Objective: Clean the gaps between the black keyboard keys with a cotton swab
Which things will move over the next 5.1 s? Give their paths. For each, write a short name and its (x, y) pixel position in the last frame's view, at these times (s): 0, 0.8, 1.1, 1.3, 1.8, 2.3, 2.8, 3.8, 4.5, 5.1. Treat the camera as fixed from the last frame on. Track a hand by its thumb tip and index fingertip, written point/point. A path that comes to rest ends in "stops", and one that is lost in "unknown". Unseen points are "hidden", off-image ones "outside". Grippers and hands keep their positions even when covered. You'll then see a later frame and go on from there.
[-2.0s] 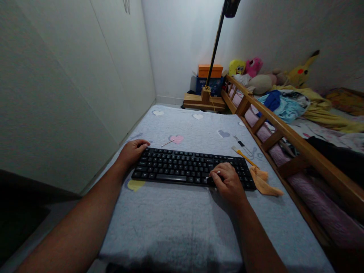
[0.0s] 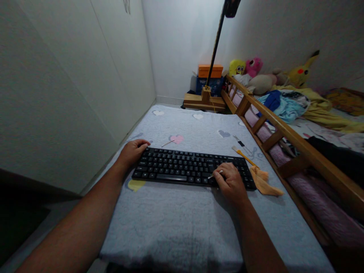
right hand: (215, 172)/(214, 179) (221, 171)/(221, 179) (222, 169)/(221, 176) (222, 169)/(220, 175) (222, 170)/(221, 178) (221, 169)/(219, 175) (215, 169)/(213, 174) (214, 170)/(211, 174) (219, 168)/(217, 174) (216, 168)/(214, 174)

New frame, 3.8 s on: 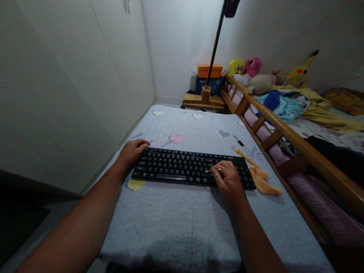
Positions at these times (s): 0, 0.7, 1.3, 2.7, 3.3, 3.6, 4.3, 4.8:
white cotton swab: (213, 170) (218, 170) (216, 171) (207, 175) (205, 170) (204, 169) (203, 168) (208, 167)
right hand: (214, 169)/(211, 173) (218, 168)/(216, 174) (216, 168)/(214, 174) (207, 172)/(205, 177) (205, 169)/(201, 172) (204, 168)/(201, 172) (204, 166)/(201, 171) (208, 165)/(207, 172)

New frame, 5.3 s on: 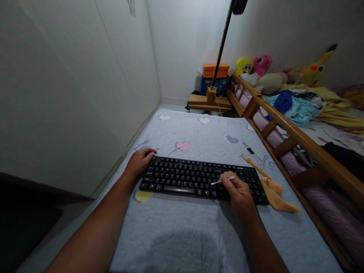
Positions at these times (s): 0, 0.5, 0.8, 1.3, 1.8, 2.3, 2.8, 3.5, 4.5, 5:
white cotton swab: (222, 181) (225, 182) (224, 184) (224, 179) (218, 182) (215, 178) (213, 181) (210, 182) (212, 182) (214, 182)
right hand: (224, 178)/(219, 186) (226, 179)/(222, 182) (222, 180)/(226, 178) (222, 184)/(222, 176) (216, 181)/(216, 179) (214, 177)/(213, 178) (212, 181)/(211, 182) (210, 181)/(207, 184) (212, 181)/(210, 186) (213, 180)/(212, 186)

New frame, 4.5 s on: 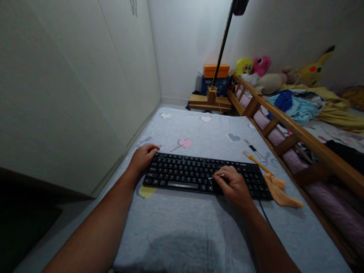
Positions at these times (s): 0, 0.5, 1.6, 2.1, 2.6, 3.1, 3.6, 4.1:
white cotton swab: (216, 177) (218, 177) (219, 179) (219, 182) (216, 183) (219, 183) (217, 183) (221, 183)
right hand: (216, 176)/(214, 181) (218, 175)/(217, 181) (219, 177)/(217, 182) (218, 180)/(218, 188) (214, 181)/(213, 188) (219, 181)/(218, 187) (215, 181)/(215, 187) (219, 181)/(219, 188)

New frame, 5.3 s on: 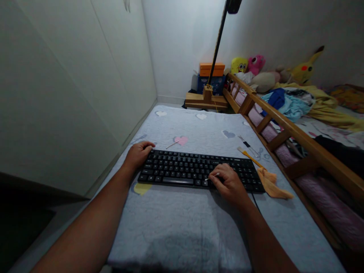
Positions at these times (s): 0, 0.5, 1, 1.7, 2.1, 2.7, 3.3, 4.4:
right hand: (211, 175)/(211, 182) (208, 175)/(206, 180) (209, 174)/(206, 179) (208, 173)/(205, 177) (212, 171)/(210, 176) (211, 172)/(208, 176) (211, 172)/(208, 176) (214, 173)/(212, 177)

